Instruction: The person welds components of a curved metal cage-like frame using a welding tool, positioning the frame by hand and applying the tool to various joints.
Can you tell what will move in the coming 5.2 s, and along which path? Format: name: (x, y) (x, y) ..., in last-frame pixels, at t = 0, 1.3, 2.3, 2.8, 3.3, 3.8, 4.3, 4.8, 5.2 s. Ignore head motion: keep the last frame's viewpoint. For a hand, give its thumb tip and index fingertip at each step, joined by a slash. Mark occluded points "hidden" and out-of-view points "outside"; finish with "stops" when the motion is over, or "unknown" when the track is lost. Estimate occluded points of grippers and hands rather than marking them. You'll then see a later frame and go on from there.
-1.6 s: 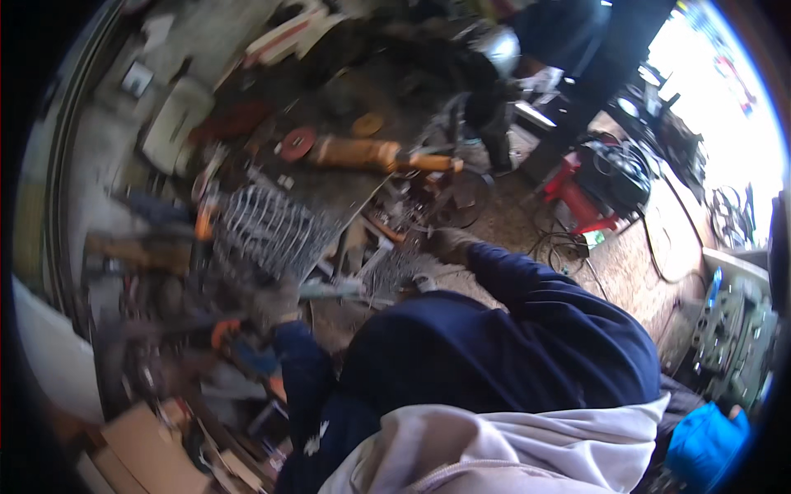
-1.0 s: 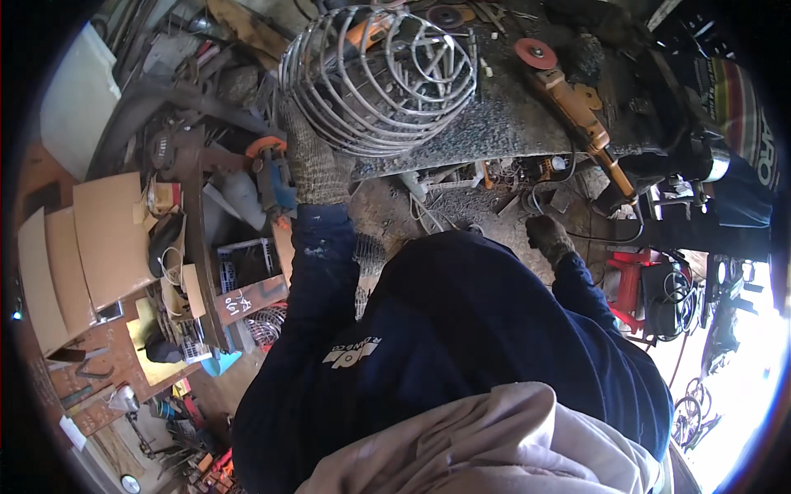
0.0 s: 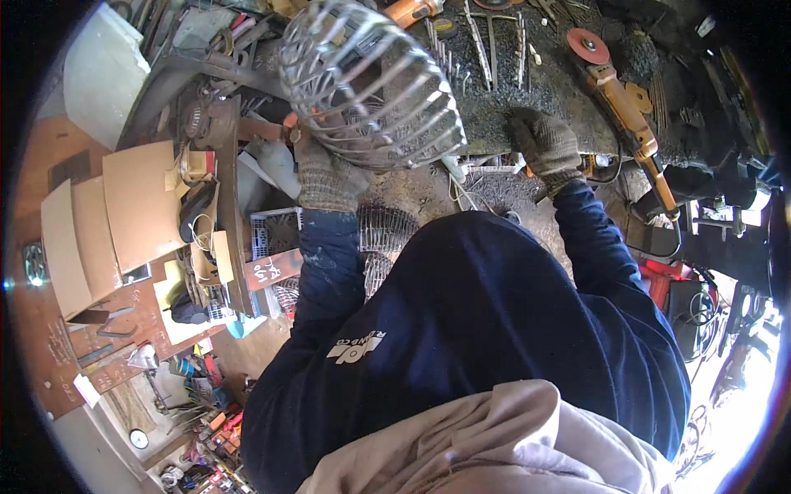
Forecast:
domed welded wire cage: (371, 86) (394, 97) (475, 87) (477, 86) stops
left hand: (292, 110)/(322, 101) (313, 119)/(345, 102) (391, 93)/(421, 86) (400, 106)/(411, 105) (384, 46)/(363, 23) (396, 40)/(382, 10) (378, 25)/(362, 6) (364, 53)/(351, 42) (360, 68)/(349, 64)
right hand: (516, 124)/(517, 112) (508, 125)/(511, 110) (533, 113)/(530, 98) (529, 114)/(532, 95) (550, 107)/(558, 93) (554, 234)/(558, 227) (506, 293)/(504, 299) (560, 303)/(551, 306) (529, 313)/(538, 308)

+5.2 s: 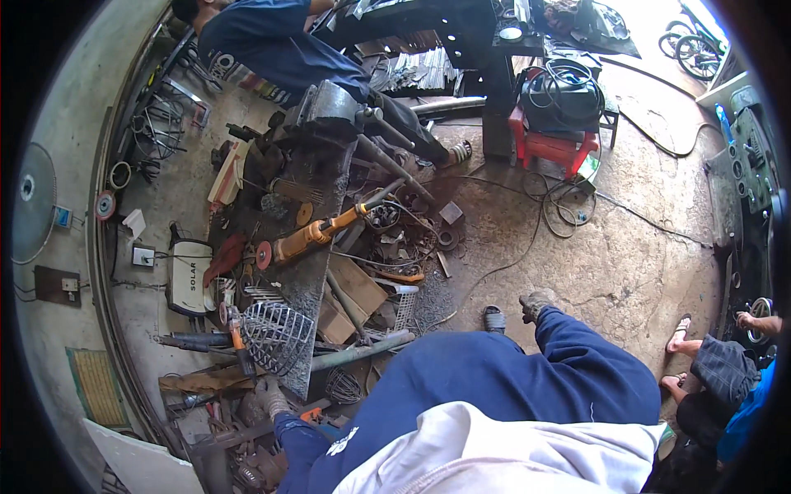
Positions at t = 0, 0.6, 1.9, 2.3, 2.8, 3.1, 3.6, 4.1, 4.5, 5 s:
left hand: (269, 376)/(266, 379) (271, 376)/(271, 377) (272, 364)/(274, 368) (273, 367)/(273, 373) (275, 364)/(277, 369) (275, 362)/(273, 365) (280, 356)/(278, 358) (279, 369)/(278, 369) stops
right hand: (525, 318)/(526, 306) (523, 306)/(524, 293) (521, 300)/(521, 287) (522, 304)/(520, 289) (518, 294)/(519, 287) (522, 299)/(520, 289) (521, 286)/(526, 287) (520, 297)/(522, 294) (518, 299)/(520, 293) (516, 290)/(522, 295)

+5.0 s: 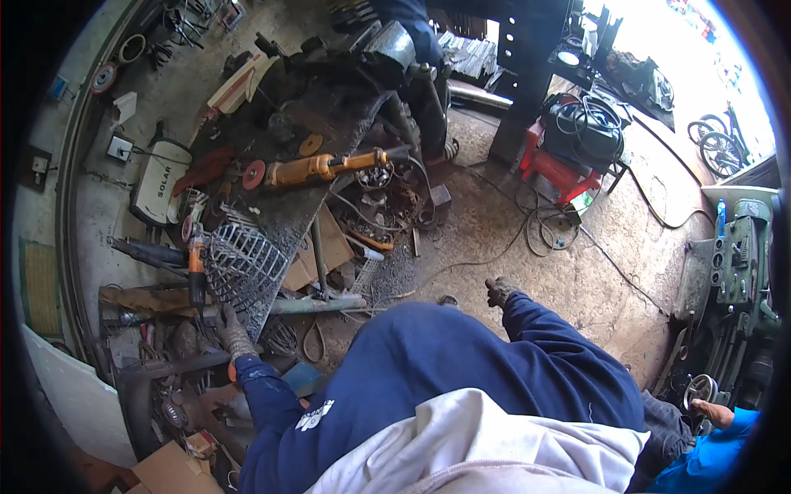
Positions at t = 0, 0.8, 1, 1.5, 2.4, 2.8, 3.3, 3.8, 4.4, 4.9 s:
domed welded wire cage: (243, 264) (243, 264) (243, 264) (243, 264) (251, 258) (245, 273) (241, 284) (241, 284) (239, 283) (236, 288)
left hand: (226, 302)/(223, 303) (234, 295)/(233, 293) (227, 289)/(224, 288) (201, 269)/(190, 264) (239, 216)/(232, 207) (223, 239)/(219, 236) (203, 256)/(202, 246) (205, 254)/(208, 245) (212, 259)/(212, 248) (202, 268)/(199, 259)
right hand: (485, 285)/(488, 292) (488, 277)/(491, 281) (480, 280)/(483, 281) (447, 321)/(451, 330) (476, 352)/(477, 357) (480, 337)/(480, 345) (477, 330)/(477, 337) stops

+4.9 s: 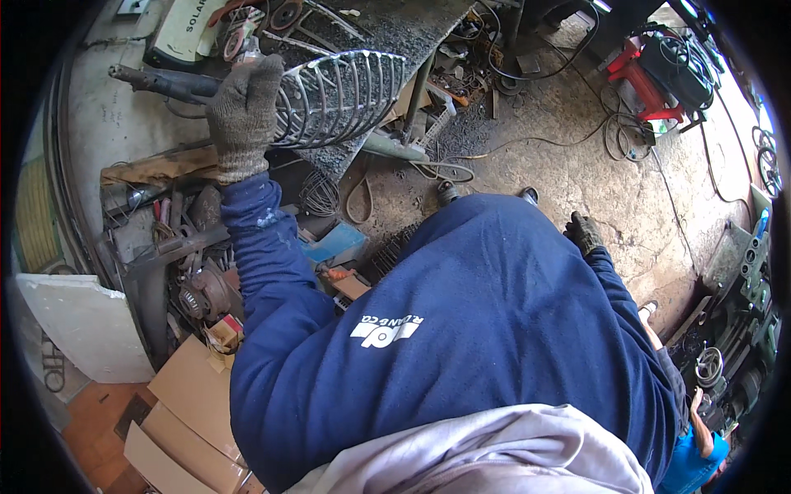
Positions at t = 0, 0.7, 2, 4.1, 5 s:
domed welded wire cage: (331, 99) (319, 110) (305, 118) (289, 127) (265, 111)
left hand: (276, 68)/(267, 61) (257, 88)/(247, 79) (244, 92)/(242, 84) (200, 115)/(215, 105) (237, 113)/(225, 96)
right hand: (573, 209)/(570, 216) (573, 209)/(578, 211) (559, 213)/(556, 221) (543, 200)/(542, 209) (538, 198)/(537, 209)

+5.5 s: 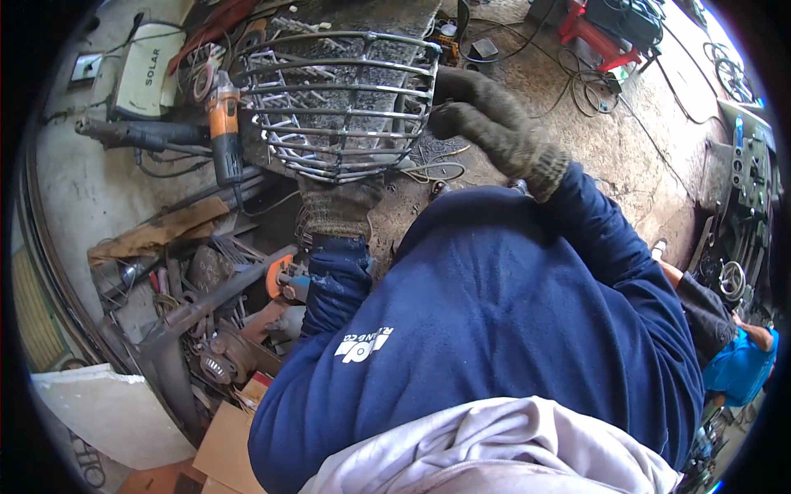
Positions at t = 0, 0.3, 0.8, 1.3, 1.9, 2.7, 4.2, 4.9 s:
domed welded wire cage: (340, 106) (346, 122) (353, 131) (350, 144) (398, 175) (508, 312) (471, 313) (471, 313)
left hand: (379, 155)/(365, 127) (388, 179)/(379, 156) (394, 189)/(383, 162) (431, 193)/(416, 159) (460, 187)/(423, 174) (493, 315)/(502, 318) (478, 273)/(483, 270) (435, 294)/(442, 294)
right hand: (447, 111)/(427, 86) (418, 142)/(394, 120) (415, 157)/(396, 132) (423, 187)/(398, 154) (508, 176)/(452, 153) (351, 153)/(326, 139) (321, 145)/(306, 138) (401, 190)/(376, 177)

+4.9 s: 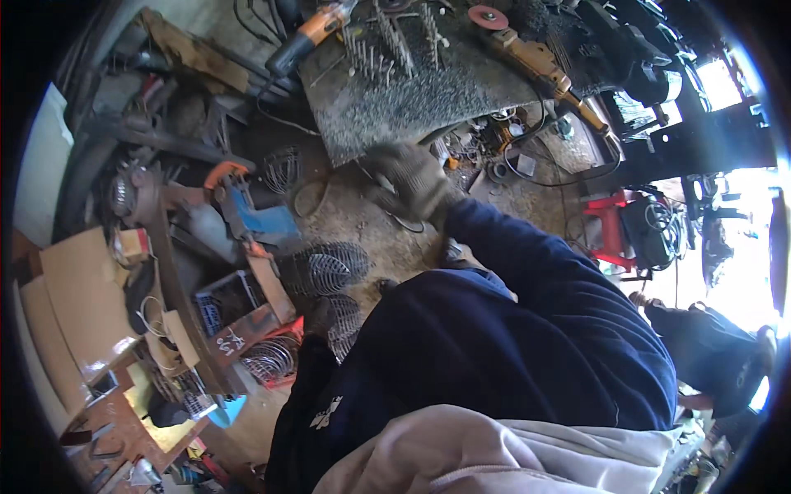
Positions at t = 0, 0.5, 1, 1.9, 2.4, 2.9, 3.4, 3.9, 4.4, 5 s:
bare curved wire frame: hidden hidden (223, 180) (277, 171) (270, 179) (272, 167) (281, 166) (273, 183) (233, 187) (400, 83)
left hand: (323, 298)/(327, 303) (329, 231)/(326, 236) (343, 281)/(338, 281) (291, 179)/(284, 183) (281, 190)/(270, 193) (302, 188)/(298, 189) (302, 185)/(303, 189) (298, 226)/(301, 227) (206, 199)/(209, 199) (410, 73)/(405, 75)
right hand: (376, 193)/(369, 168) (498, 174)/(497, 167) (347, 124)/(346, 102) (348, 90)/(353, 70) (358, 85)/(360, 67) (359, 88)/(361, 70) (355, 88)/(356, 69) (322, 90)/(323, 72) (477, 222)/(481, 225) (433, 163)/(463, 127)

